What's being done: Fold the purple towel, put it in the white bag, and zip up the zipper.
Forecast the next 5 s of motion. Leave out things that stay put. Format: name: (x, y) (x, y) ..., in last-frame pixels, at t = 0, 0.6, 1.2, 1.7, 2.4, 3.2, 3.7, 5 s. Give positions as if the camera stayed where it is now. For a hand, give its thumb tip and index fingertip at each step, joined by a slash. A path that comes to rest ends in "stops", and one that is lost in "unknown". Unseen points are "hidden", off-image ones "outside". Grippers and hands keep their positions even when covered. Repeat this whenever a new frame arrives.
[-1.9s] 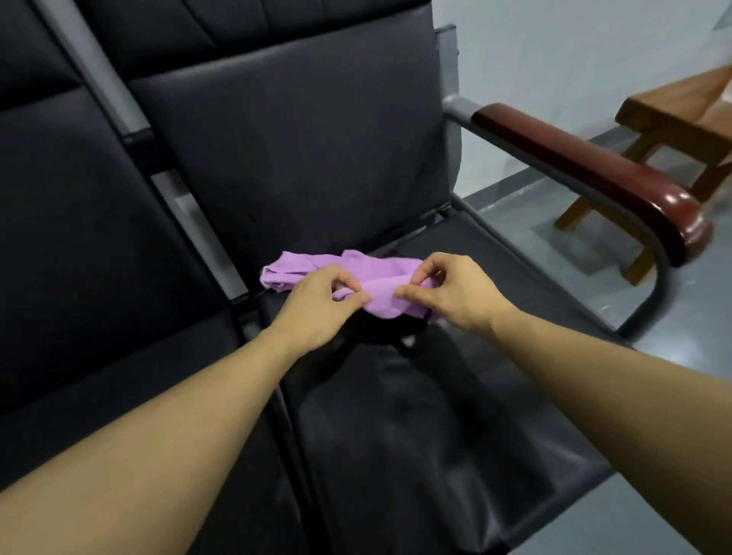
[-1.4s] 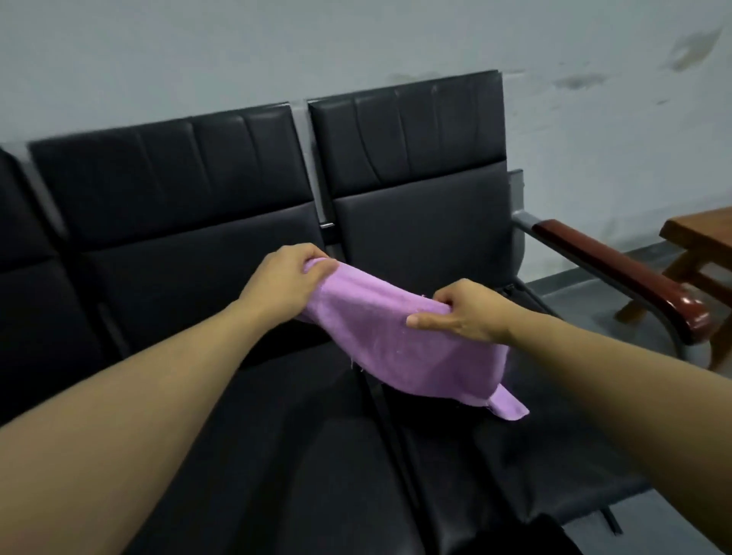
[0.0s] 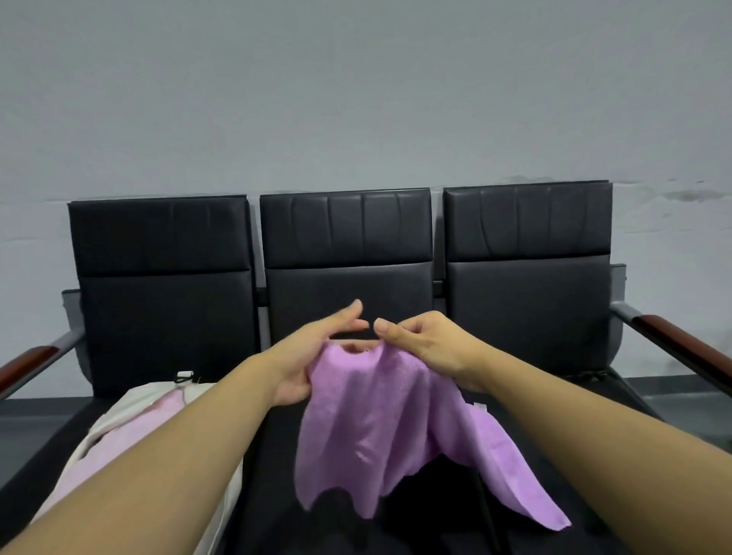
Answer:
purple towel: (395, 421) (448, 443) (398, 400) (371, 388) (396, 446) (369, 445) (413, 488) (399, 470)
left hand: (366, 307)/(380, 334) (415, 355)/(415, 366) (281, 304)/(282, 315) (202, 291)/(201, 304) (152, 281)/(155, 299) (104, 287)/(103, 303) (194, 373)/(190, 380) (290, 392)/(279, 402)
right hand: (373, 324)/(392, 363) (403, 306)/(411, 363) (464, 363)/(497, 384) (486, 348)/(522, 357) (539, 362)/(577, 356) (573, 326)/(632, 338) (590, 383)/(657, 401) (491, 395)/(515, 396)

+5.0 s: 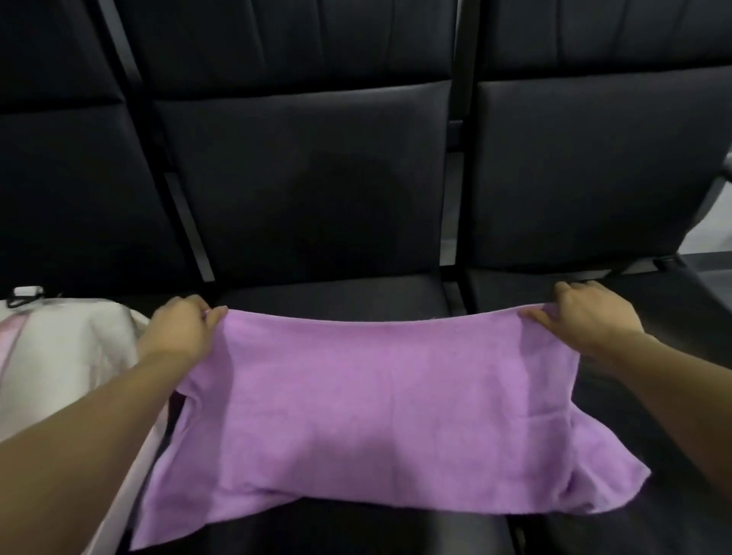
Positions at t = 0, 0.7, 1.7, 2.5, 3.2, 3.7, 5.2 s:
purple towel: (383, 412) (372, 394) (377, 379) (395, 410) (421, 392) (418, 391) (445, 443)
left hand: (222, 308)/(207, 321) (357, 374)/(328, 339) (297, 460)/(297, 459) (378, 507)/(372, 496) (658, 438)/(617, 442) (624, 424)/(614, 435) (451, 364)/(448, 392)
right hand: (525, 306)/(561, 307) (536, 381)/(546, 354) (603, 438)/(627, 473) (647, 462)/(662, 475) (593, 331)/(605, 334) (569, 314)/(584, 326) (438, 245)/(456, 223)

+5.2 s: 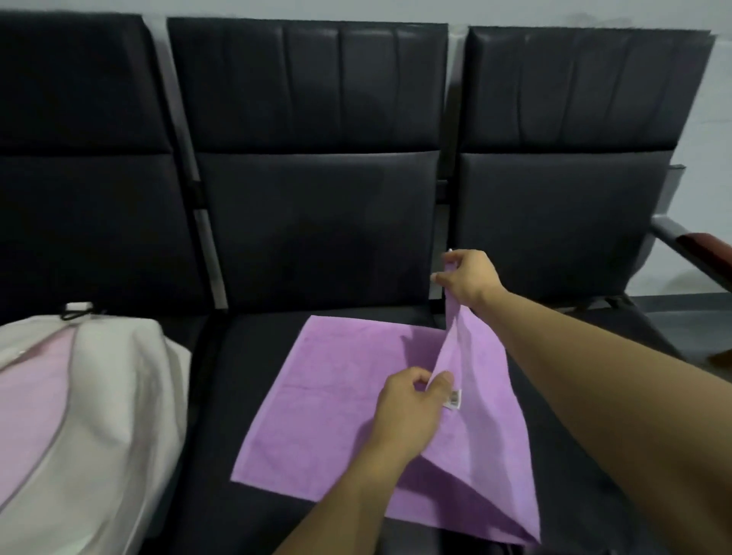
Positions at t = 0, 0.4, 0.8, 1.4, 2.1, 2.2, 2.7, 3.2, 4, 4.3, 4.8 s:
purple towel: (440, 441) (353, 425) (344, 423) (362, 419) (357, 391) (354, 378) (342, 439) (343, 451) (355, 457) (351, 412) (354, 453)
left hand: (446, 370)/(443, 394) (283, 401)/(280, 420) (251, 422)/(240, 434) (290, 382)/(267, 405) (256, 348)/(257, 349) (249, 352)/(258, 351) (240, 388)/(235, 383) (338, 485)/(330, 478) (335, 439)/(316, 448) (324, 379)/(297, 369) (316, 396)/(314, 417)
right hand: (432, 279)/(445, 261) (312, 313)/(327, 303) (300, 326)/(305, 316) (441, 394)/(471, 415) (451, 358)/(449, 371) (458, 346)/(452, 361) (429, 379)/(439, 366) (381, 435)/(385, 423) (378, 442)/(388, 454) (384, 388)/(382, 396) (385, 399)/(407, 388)

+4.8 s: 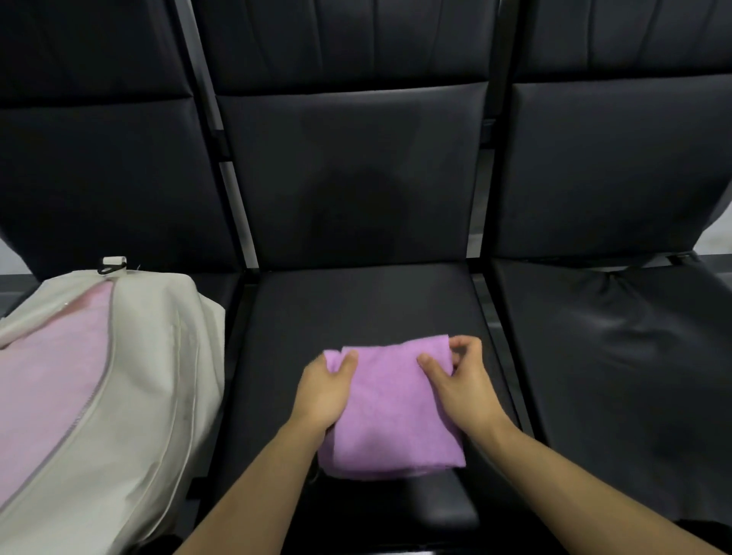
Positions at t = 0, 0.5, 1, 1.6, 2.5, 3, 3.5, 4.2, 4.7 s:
purple towel: (391, 410) (395, 435) (141, 411) outside outside outside outside outside hidden
white zippered bag: (97, 406) (97, 406) (97, 406) (97, 406) (97, 406) (82, 454) (38, 457) (39, 460) (28, 475)
left hand: (351, 353)/(349, 373) (376, 396)/(350, 399) (213, 313)/(212, 321) outside outside outside outside outside outside
right hand: (424, 357)/(447, 346) (406, 403)/(429, 413) (271, 332)/(272, 317) (68, 337)/(119, 313) (14, 317)/(18, 332) outside outside outside outside

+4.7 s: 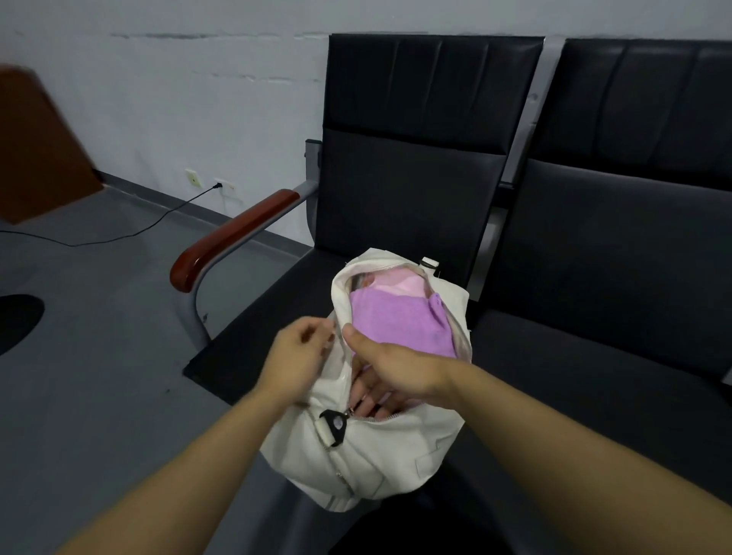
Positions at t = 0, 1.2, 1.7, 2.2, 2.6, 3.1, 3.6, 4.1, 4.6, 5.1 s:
purple towel: (400, 326) (398, 361) (398, 361) (398, 361) (398, 361) (398, 361) hidden hidden hidden hidden
white zippered bag: (372, 389) (368, 397) (368, 395) (367, 393) (370, 395) (368, 382) (375, 373) (386, 364) (401, 341) (405, 348)
left hand: (326, 321)/(335, 328) (333, 421)/(337, 429) (329, 420)/(337, 430) (325, 417)/(330, 423) (373, 412)/(356, 399) (356, 422)/(337, 426) (408, 361)/(373, 337) (412, 320)/(382, 338) (433, 285)/(412, 296) (438, 293)/(416, 300)
right hand: (345, 328)/(348, 401) (337, 404)/(332, 410) (335, 418)/(333, 397) (338, 405)/(353, 402) (349, 386)/(365, 388) (381, 345)/(397, 358) (403, 300)/(416, 311) (429, 275)/(438, 285) (449, 244)/(457, 254) (473, 259)/(482, 253)

